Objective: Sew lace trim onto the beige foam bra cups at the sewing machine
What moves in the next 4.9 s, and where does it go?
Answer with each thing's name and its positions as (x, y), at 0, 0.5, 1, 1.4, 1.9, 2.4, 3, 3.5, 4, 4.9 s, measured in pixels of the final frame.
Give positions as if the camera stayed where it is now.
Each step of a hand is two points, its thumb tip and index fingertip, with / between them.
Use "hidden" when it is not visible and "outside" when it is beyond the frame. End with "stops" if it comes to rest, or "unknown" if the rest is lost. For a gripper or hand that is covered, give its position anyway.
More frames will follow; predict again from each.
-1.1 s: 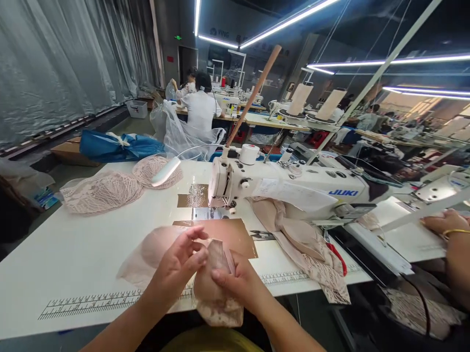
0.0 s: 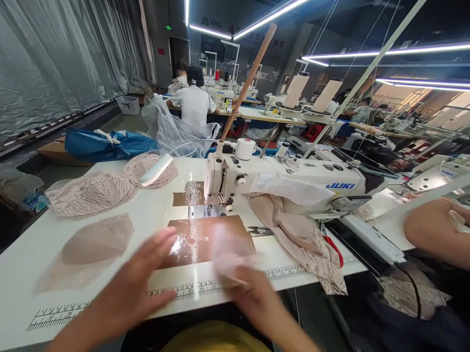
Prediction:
beige foam bra cup with lace and mesh: (231, 262) (200, 283) (202, 322) (196, 310) (198, 308) (204, 298) (205, 297) (212, 291) (164, 217) (190, 227)
left hand: (167, 285)/(174, 239) (175, 306)/(187, 305) (192, 330)/(206, 302) (185, 272)/(182, 300) (180, 282)/(183, 304) (201, 300)/(195, 310) (203, 284)/(202, 302) (208, 279)/(205, 290) (163, 216)/(159, 220) (207, 225)/(213, 224)
right hand: (217, 307)/(216, 298) (226, 266)/(222, 271) (210, 320)/(197, 288) (226, 322)/(230, 333) (208, 306)/(217, 307) (208, 288)/(211, 298) (206, 289)/(207, 286) (209, 277)/(214, 284) (231, 233)/(228, 238) (218, 227)/(211, 227)

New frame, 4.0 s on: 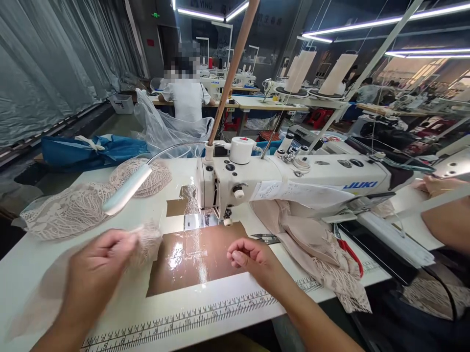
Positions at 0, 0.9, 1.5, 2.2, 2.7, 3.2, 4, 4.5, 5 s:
beige foam bra cup with lace and mesh: (143, 246) (179, 252) (179, 237) (180, 230) (92, 268) stops
beige foam bra cup with lace and mesh: (53, 286) (53, 286) (53, 286) (53, 286) (82, 277) (115, 295) (154, 301) (181, 305) (194, 330)
left hand: (147, 239)/(144, 243) (203, 239)/(211, 235) (203, 230)/(208, 230) (202, 232)/(206, 219) (107, 245)/(112, 237) (64, 312)/(77, 320) (157, 326)/(163, 267) outside/(187, 312) outside/(190, 313)
right hand: (230, 253)/(228, 257) (217, 238)/(210, 238) (218, 235)/(209, 228) (219, 235)/(207, 226) (216, 235)/(207, 230) (144, 325)/(154, 280) unknown

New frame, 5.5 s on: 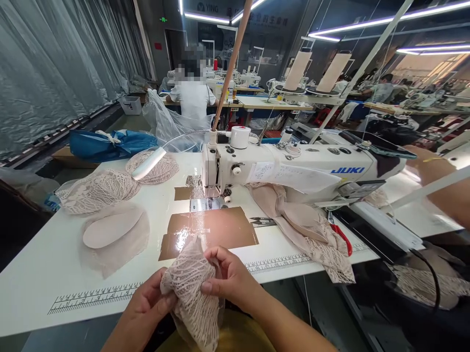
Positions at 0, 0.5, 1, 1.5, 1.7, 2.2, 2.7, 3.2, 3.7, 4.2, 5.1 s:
beige foam bra cup with lace and mesh: (194, 291) (197, 291) (196, 289) (197, 291) (199, 291) (204, 287) (166, 216) (183, 224) (185, 218) (185, 213) (192, 254)
left hand: (179, 288)/(184, 269) (167, 298)/(173, 259) (196, 296)/(194, 296) (199, 267)/(199, 283) (200, 267)/(199, 282) (208, 254)/(202, 268) (182, 209)/(177, 216) (212, 223)/(208, 235) (206, 214)/(210, 213) (206, 212)/(210, 212) (194, 218)/(202, 214)
right hand: (202, 297)/(204, 267) (199, 292)/(203, 283) (202, 273)/(206, 281) (204, 265)/(206, 264) (204, 264)/(205, 267) (209, 250)/(212, 258) (227, 223)/(223, 224) (218, 226)/(210, 226) (219, 219)/(212, 215) (221, 221)/(212, 213) (218, 228)/(209, 229)

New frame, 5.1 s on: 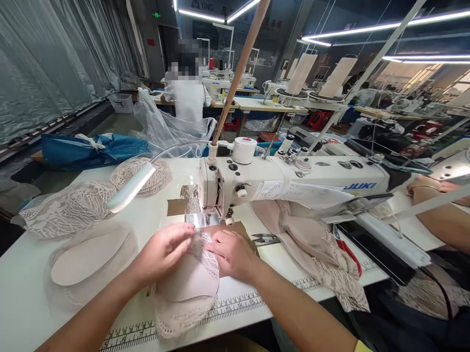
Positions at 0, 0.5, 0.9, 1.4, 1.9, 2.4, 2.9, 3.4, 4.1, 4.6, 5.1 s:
beige foam bra cup with lace and mesh: (187, 284) (187, 278) (193, 285) (189, 268) (181, 257) (177, 256) (175, 255) (175, 254) (174, 255) (174, 255) (172, 236)
left hand: (189, 243)/(198, 236) (176, 222)/(164, 228) (206, 254)/(213, 249) (202, 242)/(211, 230) (192, 242)/(205, 233) (195, 246)/(191, 257) (199, 258)/(210, 258) (195, 259)/(209, 253) (194, 252)/(210, 243) (192, 246)/(209, 237) (194, 235)/(208, 227)
right hand: (216, 251)/(206, 252) (219, 251)/(209, 252) (222, 248)/(213, 246) (219, 242)/(209, 233) (222, 238)/(212, 234) (223, 238)/(212, 238) (230, 273)/(216, 269) (229, 270)/(213, 267) (227, 262)/(215, 259) (225, 260)/(219, 261) (220, 245)/(213, 243)

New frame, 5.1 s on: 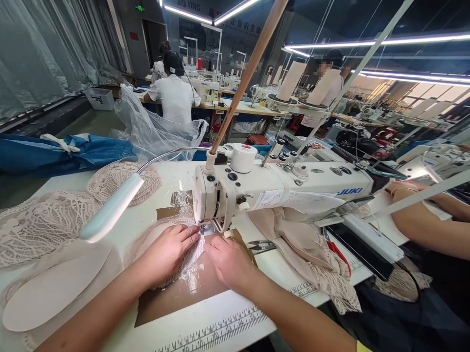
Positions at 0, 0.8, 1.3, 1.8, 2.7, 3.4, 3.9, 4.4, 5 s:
beige foam bra cup with lace and mesh: (163, 250) (163, 235) (162, 237) (175, 278) (176, 261) (173, 242) (170, 238) stops
left hand: (188, 247)/(203, 237) (189, 235)/(204, 232) (186, 237)/(194, 229) (194, 253)/(199, 251) (188, 250)/(204, 239) (193, 244)/(203, 236) (195, 249)/(204, 239) (195, 252)/(206, 243) (198, 249)/(207, 241)
right hand: (216, 256)/(208, 254) (214, 247)/(201, 240) (214, 245)/(202, 240) (215, 244)/(203, 241) (211, 244)/(203, 240) (212, 247)/(201, 238) (214, 240)/(205, 241) (214, 248)/(202, 242) (214, 247)/(203, 239)

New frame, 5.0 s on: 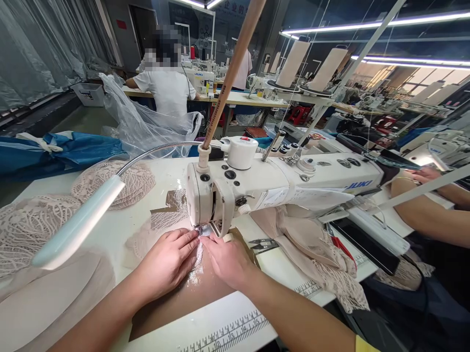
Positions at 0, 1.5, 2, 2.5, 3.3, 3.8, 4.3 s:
beige foam bra cup with lace and mesh: (50, 307) (50, 307) (50, 307) (25, 338) (185, 303) (186, 311) (188, 296)
beige foam bra cup with lace and mesh: (163, 244) (157, 241) (150, 223) (138, 233) stops
left hand: (196, 253)/(205, 243) (190, 248)/(198, 241) (175, 231)/(183, 222) (73, 254)/(54, 236) (185, 259)/(176, 264) (204, 260)/(192, 263) (189, 246)/(185, 247)
right hand: (213, 248)/(201, 240) (212, 251)/(198, 243) (213, 249)/(199, 246) (215, 248)/(200, 248) (203, 282)/(201, 283) (206, 269)/(202, 280) (207, 264)/(204, 260)

